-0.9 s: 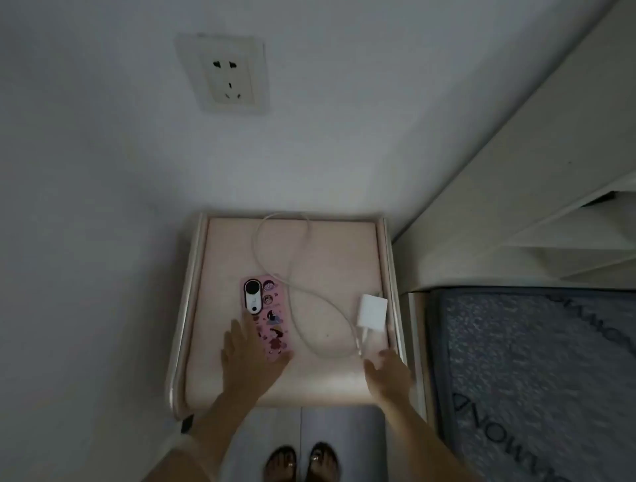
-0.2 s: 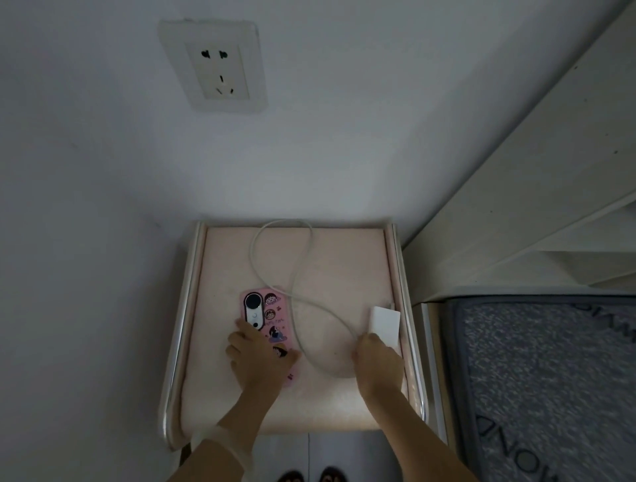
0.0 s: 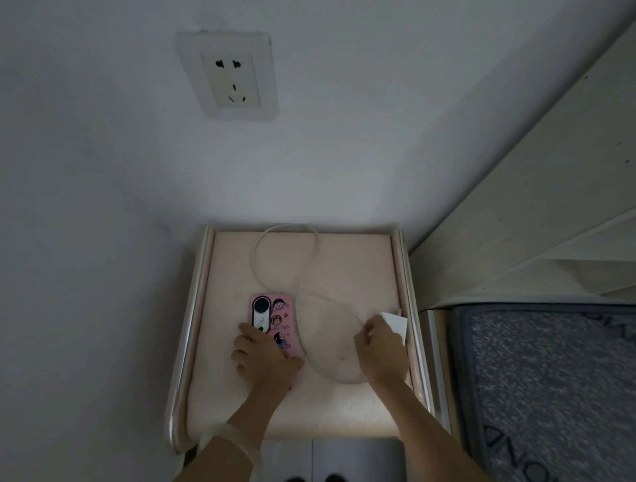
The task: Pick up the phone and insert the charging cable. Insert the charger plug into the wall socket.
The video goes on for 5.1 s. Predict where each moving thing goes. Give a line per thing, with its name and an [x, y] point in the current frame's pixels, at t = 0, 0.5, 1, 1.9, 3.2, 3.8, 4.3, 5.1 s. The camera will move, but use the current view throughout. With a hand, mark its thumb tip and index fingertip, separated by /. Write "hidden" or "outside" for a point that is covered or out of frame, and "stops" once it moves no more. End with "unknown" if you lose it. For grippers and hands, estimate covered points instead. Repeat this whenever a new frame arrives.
phone in pink cartoon case: [275, 336] [254, 267] [265, 259] [273, 232] [204, 321] [170, 289] [163, 284] [128, 250]
white charger plug: [395, 327] [395, 327] [395, 327] [395, 327] [384, 327] [241, 88] [231, 88] [223, 75]
white charging cable: [297, 293] [350, 291] outside outside hidden [237, 271] [224, 260] [210, 216]
left hand: [302, 360]/[239, 328] [247, 270]/[259, 236] [238, 217]/[284, 241] [232, 205]/[296, 185] [226, 302]/[203, 294] [221, 267]/[163, 242] [210, 270]/[163, 254] [181, 233]/[139, 207]
right hand: [365, 328]/[364, 332] [455, 232]/[464, 218] [321, 344]/[303, 367] [346, 318]/[314, 333] [361, 347]/[390, 337] [237, 128]/[257, 104] [222, 129]/[243, 105] [209, 109]/[237, 91]

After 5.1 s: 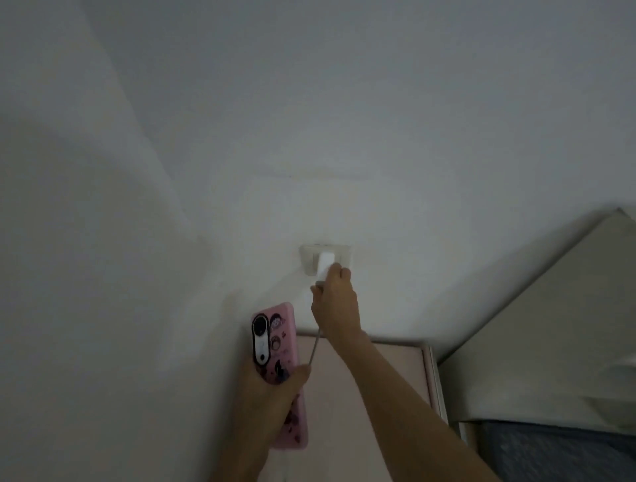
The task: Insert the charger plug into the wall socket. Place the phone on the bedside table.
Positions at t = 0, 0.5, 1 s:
phone in pink cartoon case: [279, 375] [503, 403] outside
white charging cable: [314, 351] [324, 317] [324, 317]

